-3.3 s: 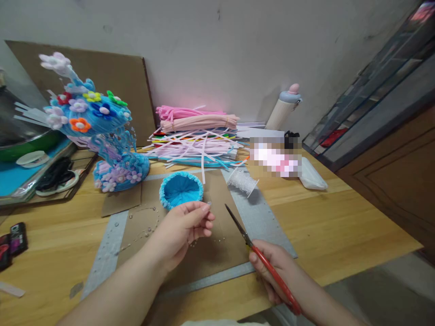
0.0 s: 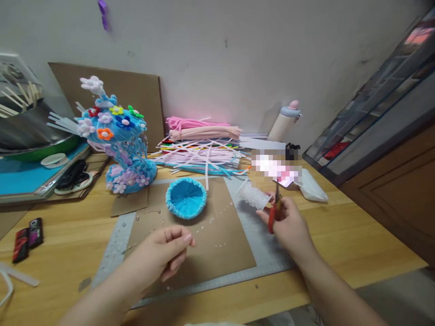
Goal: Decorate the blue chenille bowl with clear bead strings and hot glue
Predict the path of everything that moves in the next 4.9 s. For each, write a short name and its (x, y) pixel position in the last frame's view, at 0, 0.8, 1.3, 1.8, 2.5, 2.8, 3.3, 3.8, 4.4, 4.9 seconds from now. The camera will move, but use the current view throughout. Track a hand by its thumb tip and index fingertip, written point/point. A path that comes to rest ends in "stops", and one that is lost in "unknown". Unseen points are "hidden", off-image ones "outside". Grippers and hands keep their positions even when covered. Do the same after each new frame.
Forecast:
red and yellow handled scissors: hidden (295, 222) (253, 216) (243, 207) (258, 220) (286, 259) (259, 267) (263, 271) (261, 271) (270, 250)
clear bead string: (209, 222) (201, 242) (210, 241) (223, 243) (230, 248) (234, 249) (228, 246) (224, 247) (226, 246) (229, 249)
left hand: (194, 233)/(193, 248) (193, 269)/(204, 242) (193, 289)/(208, 260) (221, 248)/(216, 223) (229, 223)/(227, 232) (226, 224)/(224, 231) (231, 224)/(224, 236) (232, 229)/(224, 241) (232, 232)/(226, 241) (237, 232)/(229, 244)

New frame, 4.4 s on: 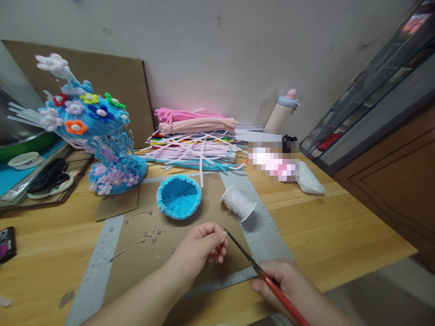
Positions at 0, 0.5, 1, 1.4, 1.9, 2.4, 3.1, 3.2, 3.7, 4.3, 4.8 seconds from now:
red and yellow handled scissors: (260, 273) (271, 251) (273, 225) (274, 210) stops
white spool of clear bead string: (238, 203) (238, 203) (238, 203) (235, 202) (250, 215) (130, 217) outside (17, 178) (56, 158) stops
clear bead string: (223, 247) (226, 251) (195, 262) (177, 299) (213, 244) (217, 232) (217, 232) (217, 232) (217, 232) (217, 232) (217, 236)
left hand: (229, 233)/(224, 244) (235, 235)/(226, 247) (190, 259)/(189, 272) (166, 293)/(164, 299) (213, 226)/(213, 219) (132, 213)/(139, 200) outside/(1, 185) (31, 177)/(28, 171) (71, 144)/(47, 147) (112, 207)/(92, 190) (140, 272)/(147, 251)
right hand: (250, 281)/(272, 293) (286, 252)/(265, 277) unknown

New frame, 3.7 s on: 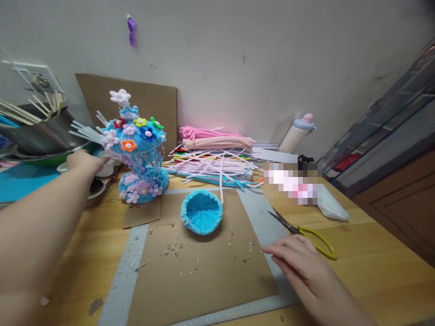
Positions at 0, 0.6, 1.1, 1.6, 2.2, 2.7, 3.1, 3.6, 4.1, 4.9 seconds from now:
clear bead string: (172, 247) (172, 247) (172, 247) (172, 247) (172, 247) (168, 238) (161, 236) (199, 248) (192, 233) (202, 242)
clear bead string: (240, 249) (240, 249) (241, 255) (245, 260) (226, 297) (212, 265) (232, 261) (238, 308) (233, 280) (232, 227)
left hand: (116, 155)/(100, 157) (151, 216)/(137, 198) (176, 283)/(183, 263) (241, 272)/(248, 281) (211, 305)/(213, 300) (163, 228)/(163, 225) (156, 225)/(153, 235) (198, 219)/(193, 226) (164, 206)/(159, 211) (182, 226)/(183, 229)
right hand: (278, 259)/(262, 252) (270, 222)/(261, 219) (252, 242)/(253, 246) (253, 238)/(257, 240) (226, 260)/(225, 255) (214, 262)/(213, 267) (230, 228)/(230, 238) (240, 262)/(238, 269) (237, 249)/(237, 253) (237, 232)/(241, 238)

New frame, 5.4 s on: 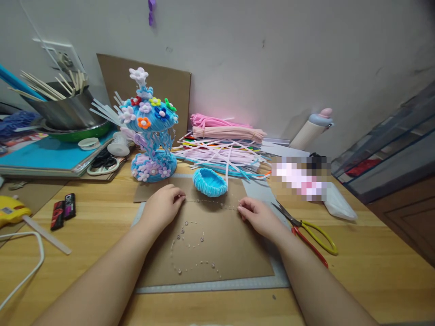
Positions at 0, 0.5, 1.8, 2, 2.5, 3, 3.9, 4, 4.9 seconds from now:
clear bead string: (202, 203) (184, 208) stops
clear bead string: (231, 207) (227, 207) (212, 241) (212, 232) (218, 208) (228, 208) (211, 217) (211, 217) (241, 221)
left hand: (183, 196)/(185, 199) (188, 223)/(187, 223) (217, 223)/(209, 224) (208, 212)/(201, 216) (191, 195)/(185, 195) (203, 234)/(206, 216) (176, 219)/(178, 223) (175, 217)/(177, 221) (221, 226)/(225, 217)
right hand: (239, 207)/(239, 212) (246, 202)/(241, 204) (227, 229)/(216, 231) (227, 229)/(224, 239) (237, 213)/(235, 221) (253, 193)/(249, 188) (228, 226)/(221, 212) (232, 218)/(229, 204) (251, 211)/(249, 197)

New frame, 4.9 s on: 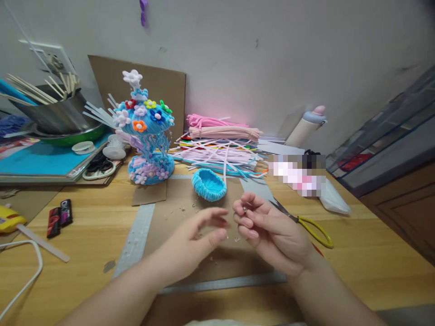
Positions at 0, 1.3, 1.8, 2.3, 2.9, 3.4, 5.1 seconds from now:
red and yellow handled scissors: (296, 219) (297, 226) (334, 236) (262, 293) (259, 299) (257, 298) (269, 241)
clear bead string: (240, 221) (223, 243) (215, 242) (218, 235) (219, 239) (219, 238) (249, 208)
left hand: (221, 227)/(224, 218) (217, 232)/(208, 233) (223, 232)/(220, 228) (227, 237)/(228, 249) (223, 243)/(220, 257) (227, 244)/(224, 257) (260, 209)/(255, 204)
right hand: (249, 211)/(247, 197) (301, 235)/(297, 224) (316, 249)/(309, 247) (266, 303)/(262, 301) (264, 325)/(260, 307) (264, 318)/(260, 306) (269, 229)/(282, 261)

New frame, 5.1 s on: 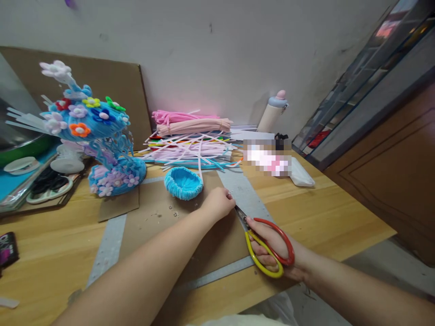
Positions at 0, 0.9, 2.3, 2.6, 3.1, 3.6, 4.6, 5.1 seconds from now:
red and yellow handled scissors: (248, 227) (253, 231) (260, 228) (255, 209) (256, 207) (257, 222) (258, 254) (260, 250)
clear bead string: (163, 214) (150, 211) (198, 219) (213, 223) (219, 229) (224, 211) stops
clear bead string: (228, 199) (195, 211) hidden hidden hidden hidden hidden hidden
left hand: (237, 199)/(233, 195) (134, 211)/(130, 208) (198, 209)/(199, 205) (216, 218)/(216, 218) (228, 223)/(220, 224) (232, 210)/(226, 212) (238, 212)/(225, 214) (233, 212)/(226, 214)
right hand: (245, 217)/(258, 245) (251, 230)/(261, 260) (243, 243)/(238, 243) (234, 218)/(235, 216) (239, 214)/(241, 216) unknown

